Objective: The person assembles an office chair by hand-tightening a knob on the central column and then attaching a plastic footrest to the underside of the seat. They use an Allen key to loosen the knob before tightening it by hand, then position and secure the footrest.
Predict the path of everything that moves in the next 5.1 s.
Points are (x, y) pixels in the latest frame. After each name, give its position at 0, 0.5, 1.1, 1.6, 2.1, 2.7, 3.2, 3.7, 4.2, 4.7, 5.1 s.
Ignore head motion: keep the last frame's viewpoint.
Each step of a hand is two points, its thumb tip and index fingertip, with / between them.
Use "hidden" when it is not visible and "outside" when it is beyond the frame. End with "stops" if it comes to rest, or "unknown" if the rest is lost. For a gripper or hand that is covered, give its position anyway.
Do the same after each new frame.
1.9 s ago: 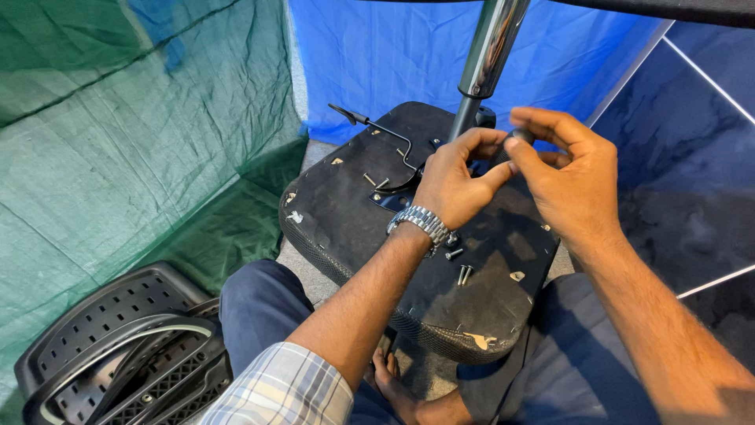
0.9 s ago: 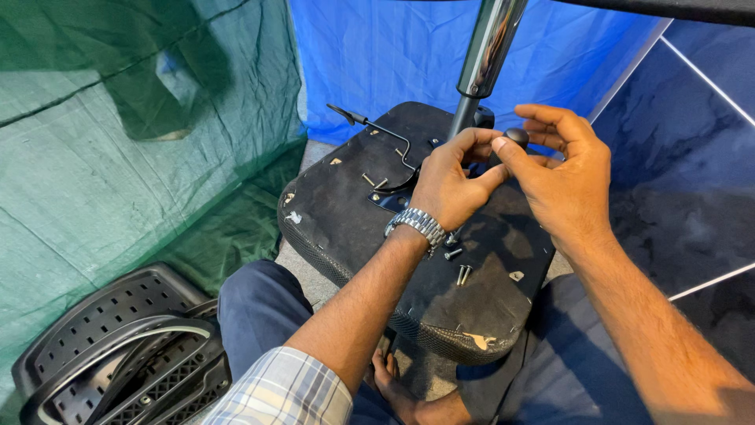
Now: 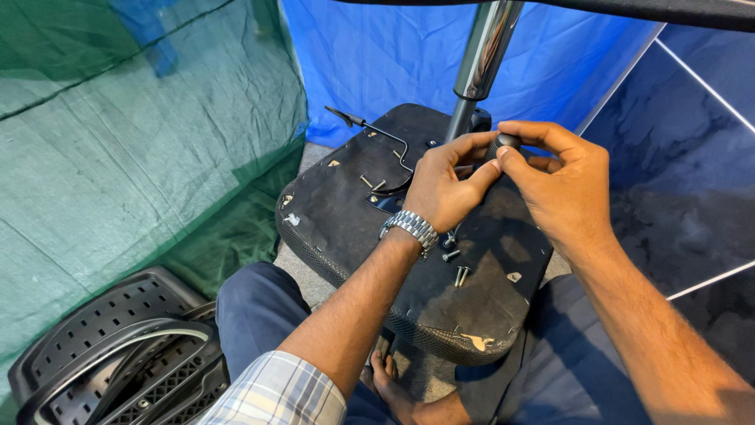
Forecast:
black-handled screwdriver: (492, 163) (498, 166) (497, 162) (500, 163) (497, 180) (497, 182) (526, 165) (533, 173) (501, 179) (477, 182) (474, 176)
silver screw: (449, 242) (451, 241) (450, 241) (450, 241) hidden hidden (461, 236) (460, 227) (458, 218) stops
left hand: (503, 162)/(500, 134) (514, 172)/(493, 142) (501, 169)/(501, 145) (502, 178)/(495, 146) (447, 247)/(448, 228) (452, 250)/(446, 237) (460, 242)/(456, 235) (468, 242)/(470, 228) (358, 205)/(327, 178) (353, 206)/(315, 180) (351, 222)/(309, 196)
right hand: (502, 149)/(503, 128) (500, 148)/(512, 133) (514, 146)/(508, 121) (509, 154)/(522, 123) (510, 161)/(518, 135) (509, 163)/(517, 137) (546, 143)/(559, 115) (550, 150)/(563, 123) (518, 156)/(530, 128) (490, 161)/(501, 132) (484, 152)/(492, 123)

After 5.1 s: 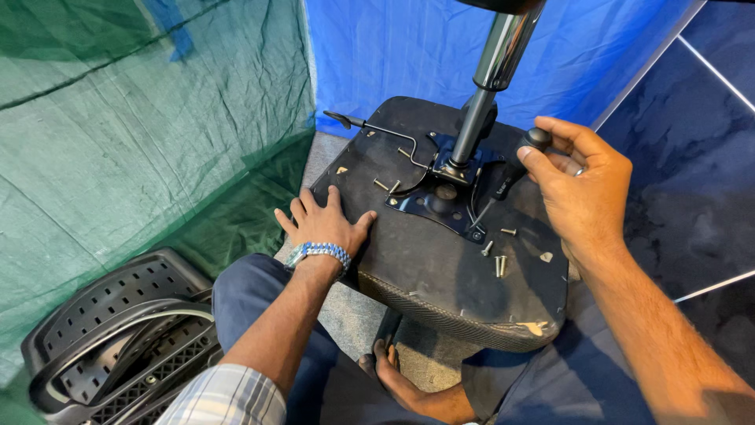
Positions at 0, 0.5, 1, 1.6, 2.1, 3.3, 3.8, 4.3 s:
black-handled screwdriver: (511, 176) (521, 171) (517, 173) (512, 178) (518, 178) (527, 172) (520, 174) (514, 178)
black chair seat with metal plate and column: (440, 216) (448, 211) (451, 209) (451, 213) (459, 215) (471, 218) (464, 221) (458, 223)
left hand: (373, 216)/(331, 187) (381, 233)/(336, 203) (390, 261)/(350, 231) (407, 282)/(376, 260) (424, 284)/(404, 271) (453, 298)/(435, 284) (447, 273)/(426, 265) (490, 209)/(483, 178)
right hand: (524, 151)/(535, 122) (534, 150)/(551, 118) (532, 149)/(551, 120) (524, 154)/(543, 125) (531, 157)/(549, 128) (542, 149)/(561, 118) (537, 148)/(570, 110) (529, 152)/(553, 125)

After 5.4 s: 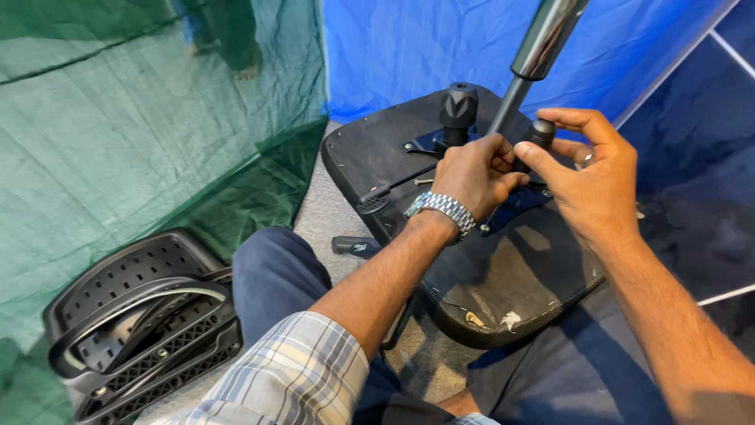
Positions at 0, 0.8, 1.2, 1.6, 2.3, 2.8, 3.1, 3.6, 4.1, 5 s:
left hand: (524, 180)/(505, 166) (528, 165)/(521, 136) (543, 171)/(521, 149) (542, 160)/(542, 126) (547, 165)/(540, 129) (540, 165)/(528, 140) (545, 168)/(527, 141) (540, 157)/(530, 118) (529, 162)/(527, 124) (534, 164)/(537, 137)
right hand: (523, 150)/(541, 119) (527, 145)/(534, 117) (532, 139)/(542, 120) (547, 146)/(552, 117) (542, 133)/(551, 121) (538, 141)/(552, 106) (534, 139)/(545, 126) (535, 141)/(553, 110) (545, 134)/(546, 118) (548, 136)/(552, 117)

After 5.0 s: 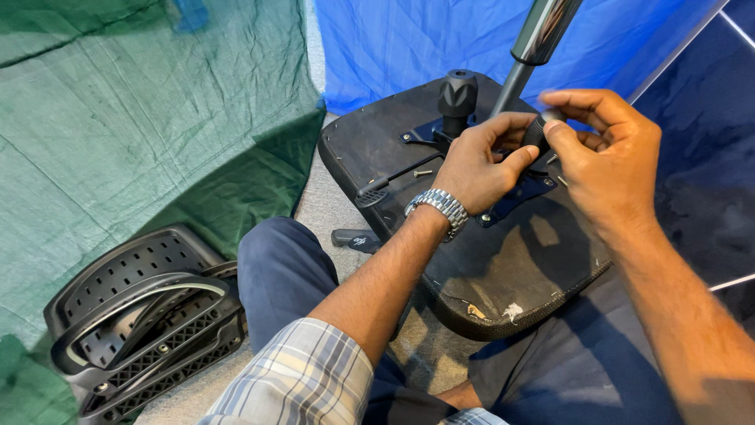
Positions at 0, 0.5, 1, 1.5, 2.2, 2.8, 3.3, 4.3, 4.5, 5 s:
left hand: (535, 151)/(538, 122) (535, 144)/(528, 95) (549, 146)/(534, 101) (549, 141)/(532, 101) (551, 146)/(526, 112) (557, 147)/(532, 120) (546, 137)/(540, 100) (545, 135)/(545, 113) (555, 140)/(537, 118) (548, 135)/(545, 90)
right hand: (549, 121)/(553, 101) (549, 114)/(556, 99) (547, 108)/(558, 97) (543, 109)/(557, 97) (536, 109)/(555, 96) (553, 108)/(576, 92) (555, 110)/(558, 91) (553, 117)/(556, 89) (551, 116)/(570, 85) (554, 117)/(559, 97)

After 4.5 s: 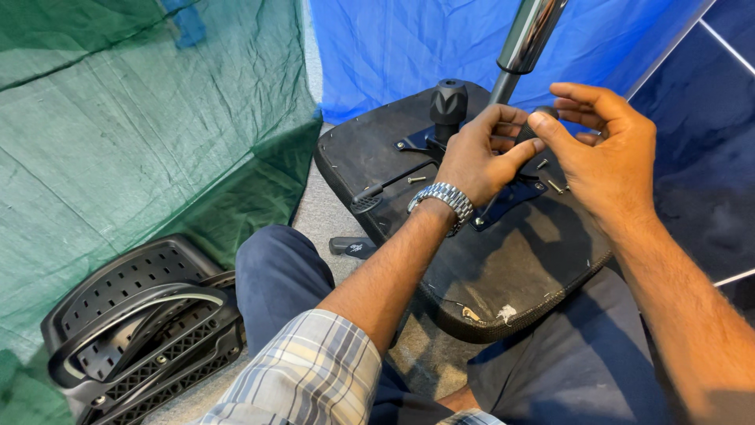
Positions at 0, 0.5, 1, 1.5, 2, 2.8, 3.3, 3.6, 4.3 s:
left hand: (543, 144)/(526, 123) (536, 139)/(532, 96) (541, 144)/(526, 121) (534, 144)/(526, 108) (547, 142)/(524, 108) (546, 151)/(520, 124) (530, 144)/(532, 119) (539, 146)/(521, 124) (541, 147)/(526, 123)
right hand: (538, 121)/(555, 91) (540, 122)/(544, 102) (530, 119)/(550, 96) (547, 123)/(540, 100) (534, 113)/(543, 99) (524, 115)/(545, 104) (534, 115)/(530, 95) (526, 119)/(542, 96) (527, 124)/(550, 85)

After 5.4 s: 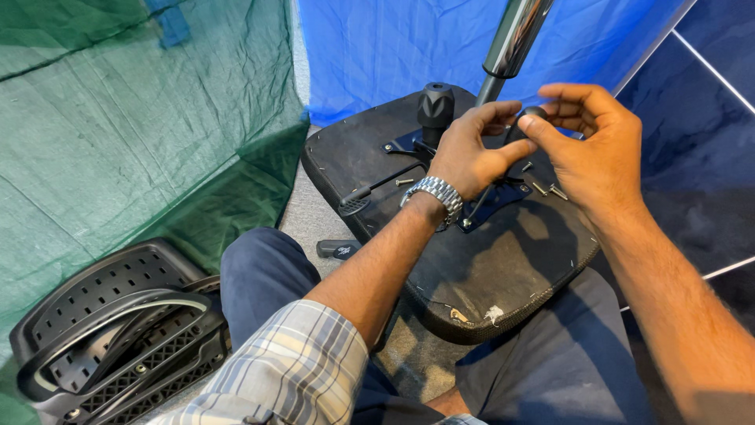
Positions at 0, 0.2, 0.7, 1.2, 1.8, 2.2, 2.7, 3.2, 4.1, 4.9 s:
left hand: (534, 146)/(516, 104) (520, 136)/(524, 108) (533, 155)/(508, 132) (525, 142)/(521, 122) (513, 147)/(514, 117) (524, 155)/(509, 133) (519, 152)/(516, 129) (521, 147)/(519, 111) (522, 146)/(518, 119) (522, 147)/(516, 122)
right hand: (526, 120)/(541, 90) (536, 122)/(560, 72) (521, 120)/(539, 108) (526, 122)/(521, 96) (528, 129)/(526, 104) (509, 128)/(532, 103) (525, 126)/(524, 95) (522, 128)/(525, 98) (527, 129)/(524, 96) (509, 127)/(520, 91)

